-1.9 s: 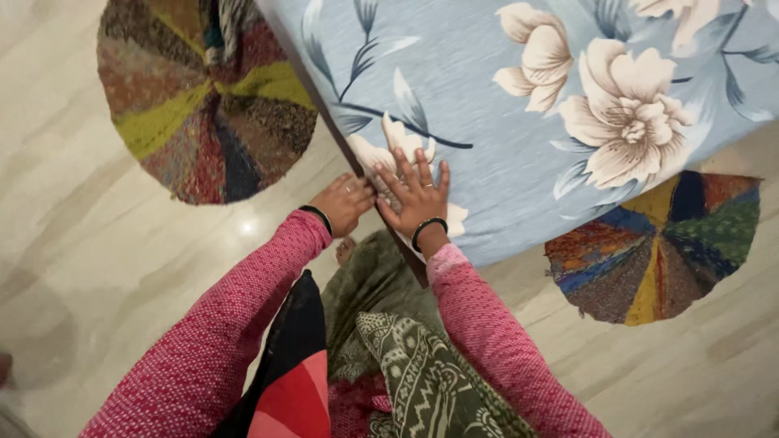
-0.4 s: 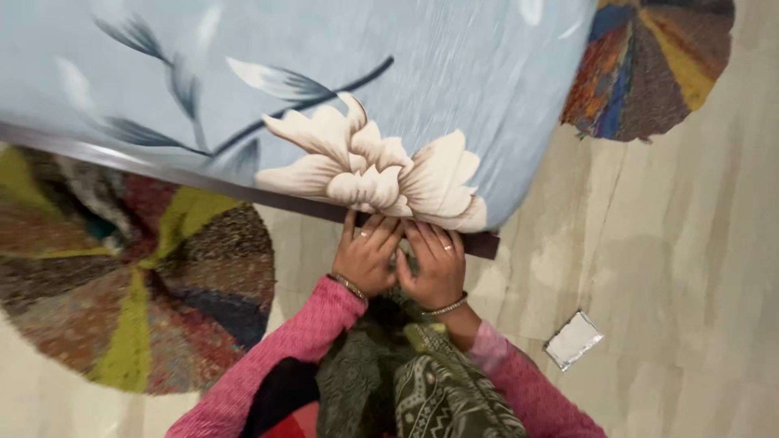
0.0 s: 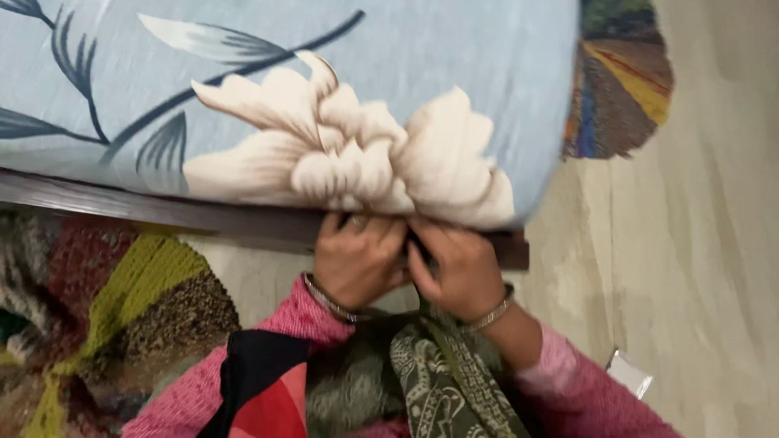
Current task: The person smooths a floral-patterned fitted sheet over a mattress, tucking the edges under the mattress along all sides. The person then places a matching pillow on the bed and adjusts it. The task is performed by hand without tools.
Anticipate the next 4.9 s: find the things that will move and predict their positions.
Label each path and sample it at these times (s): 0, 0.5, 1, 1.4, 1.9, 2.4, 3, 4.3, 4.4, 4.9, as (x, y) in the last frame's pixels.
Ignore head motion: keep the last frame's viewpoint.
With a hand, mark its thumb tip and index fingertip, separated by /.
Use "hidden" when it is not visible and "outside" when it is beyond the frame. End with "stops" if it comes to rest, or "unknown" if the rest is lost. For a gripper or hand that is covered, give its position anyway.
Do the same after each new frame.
light blue floral fitted sheet: (304, 97) (240, 74) (134, 52) (93, 23) outside outside outside (246, 35) (246, 42) (141, 76)
left hand: (411, 254)/(403, 211) (420, 285)/(437, 236) (388, 287)/(407, 252) (246, 244)/(209, 178) (153, 161)/(153, 140) (336, 44)/outside (458, 284)/(477, 224) (510, 288)/(516, 234) (502, 291)/(512, 239) (205, 211)/(189, 190)
right hand: (409, 244)/(407, 208) (467, 235)/(480, 234) (464, 225)/(472, 239) (246, 256)/(246, 201) (211, 215)/(215, 177) (380, 39)/outside (493, 186)/(555, 157) (574, 148)/(514, 136) (548, 149)/(503, 130) (470, 229)/(484, 219)

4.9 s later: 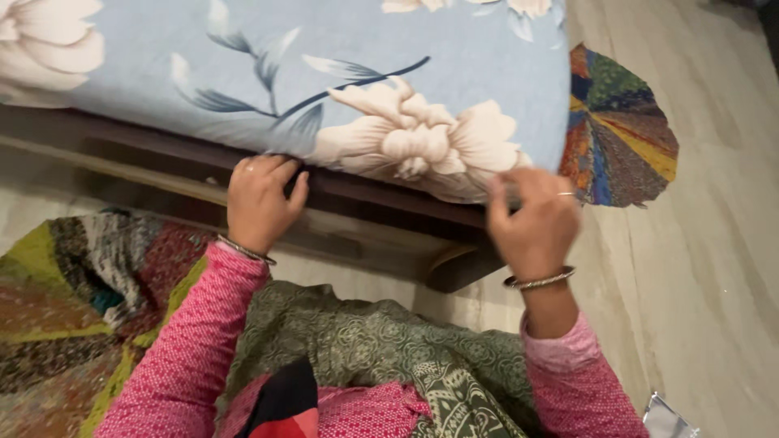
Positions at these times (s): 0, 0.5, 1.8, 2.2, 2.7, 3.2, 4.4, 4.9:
light blue floral fitted sheet: (304, 79) (197, 14) outside outside outside outside outside outside
left hand: (311, 176)/(302, 163) (298, 190)/(299, 160) (42, 10)/outside outside outside (71, 59)/(119, 26) (25, 82)/(26, 66) (204, 123)/(208, 116)
right hand: (497, 185)/(507, 186) (321, 192)/(343, 174) (108, 45)/(84, 2) (121, 52)/(88, 6) outside (90, 73)/(90, 1) (120, 115)/(120, 106) (237, 134)/(237, 111)

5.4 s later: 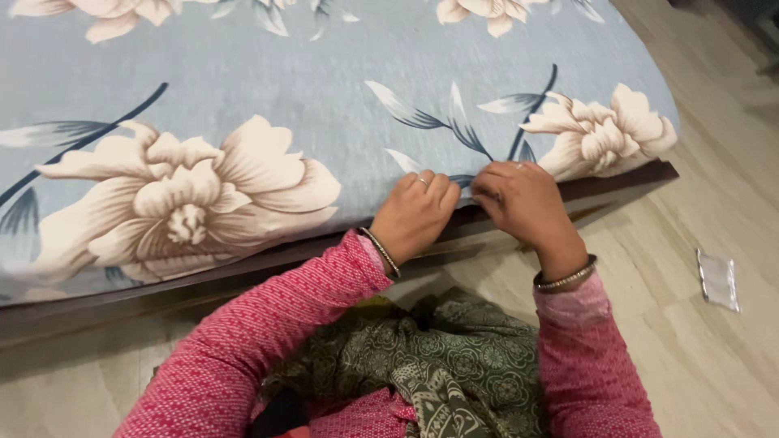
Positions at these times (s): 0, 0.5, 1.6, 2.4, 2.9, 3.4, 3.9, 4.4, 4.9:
light blue floral fitted sheet: (310, 116) (270, 145) (217, 144) (170, 132) (150, 94) (214, 95) (288, 131) (304, 124) (218, 108)
left hand: (444, 207)/(443, 201) (272, 282)/(260, 246) (175, 323)/(128, 270) (62, 334)/(12, 300) (95, 306)/(13, 275) outside (261, 297)/(260, 267) (339, 269)/(337, 220) (236, 303)/(222, 262)
right hand: (475, 196)/(479, 190) (322, 284)/(305, 234) (190, 316)/(177, 260) (97, 354)/(53, 307) (99, 328)/(52, 280) (300, 274)/(286, 240) (336, 255)/(332, 232) (373, 252)/(370, 206) (276, 294)/(261, 248)

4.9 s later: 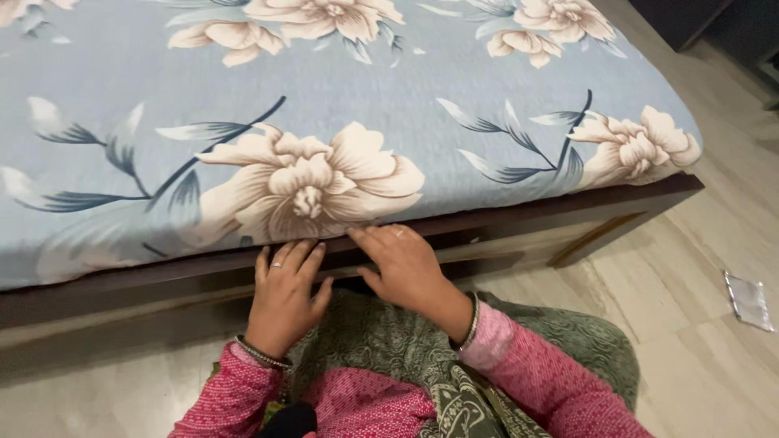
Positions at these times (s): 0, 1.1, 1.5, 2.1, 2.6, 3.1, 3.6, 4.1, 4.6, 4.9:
light blue floral fitted sheet: (329, 116) (332, 127) (309, 77) (354, 100) (415, 87) (449, 108) (456, 114) (412, 117) (364, 93) (305, 87)
left hand: (327, 280)/(318, 244) (339, 242)/(339, 234) (257, 126)/(261, 91) (281, 151)/(249, 120) (459, 132)/(438, 102) (623, 137)/(594, 108) (662, 176)/(666, 129) (630, 211)/(638, 193) (519, 121)/(505, 91) (427, 100)/(419, 78)
right hand: (362, 273)/(354, 231) (370, 241)/(355, 219) (294, 157)/(285, 115) (459, 116)/(471, 92) (414, 124)/(401, 105) (580, 84)/(588, 65) (632, 97)/(644, 79) (657, 115)/(670, 142) (544, 84)/(563, 73) (426, 83)/(449, 58)

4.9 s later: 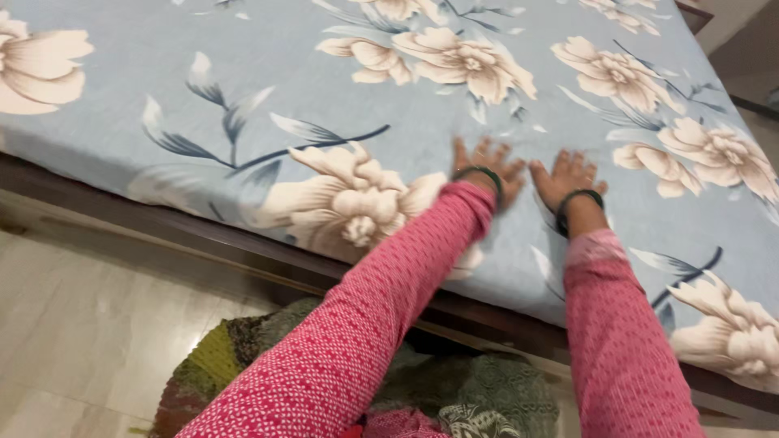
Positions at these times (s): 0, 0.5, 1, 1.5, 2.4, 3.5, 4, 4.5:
light blue floral fitted sheet: (414, 122) (406, 105) (416, 133) (437, 163) (466, 199) (500, 203) (511, 208) (536, 214)
left hand: (523, 181)/(525, 157) (299, 81)/(285, 60) (166, 72)/(131, 54) (395, 95)/(359, 50) (416, 320)/(430, 281) (518, 365)/(546, 329) (541, 375)/(556, 326) (606, 397)/(634, 353)
right hand: (531, 163)/(567, 148) (310, 101)/(341, 72) (193, 195)/(194, 134) (456, 157)/(463, 119) (448, 311)/(462, 275) (556, 342)/(562, 325) (557, 352)/(569, 321) (648, 374)/(647, 349)

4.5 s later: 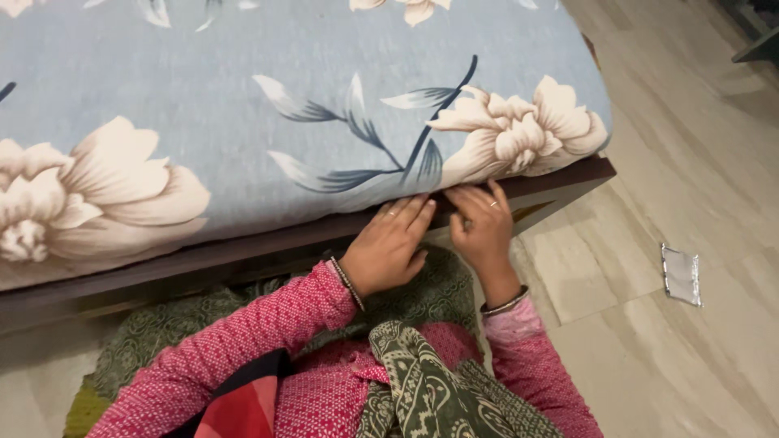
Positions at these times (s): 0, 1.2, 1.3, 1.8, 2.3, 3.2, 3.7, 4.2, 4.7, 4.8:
light blue floral fitted sheet: (280, 109) (313, 53) (286, 47) (157, 60) outside outside outside outside outside outside
left hand: (423, 254)/(429, 203) (341, 154)/(303, 114) (284, 145)/(244, 111) outside outside outside outside outside outside outside
right hand: (458, 212)/(448, 190) (366, 132)/(385, 93) (296, 159)/(304, 113) (10, 243)/(10, 167) outside outside outside outside outside outside

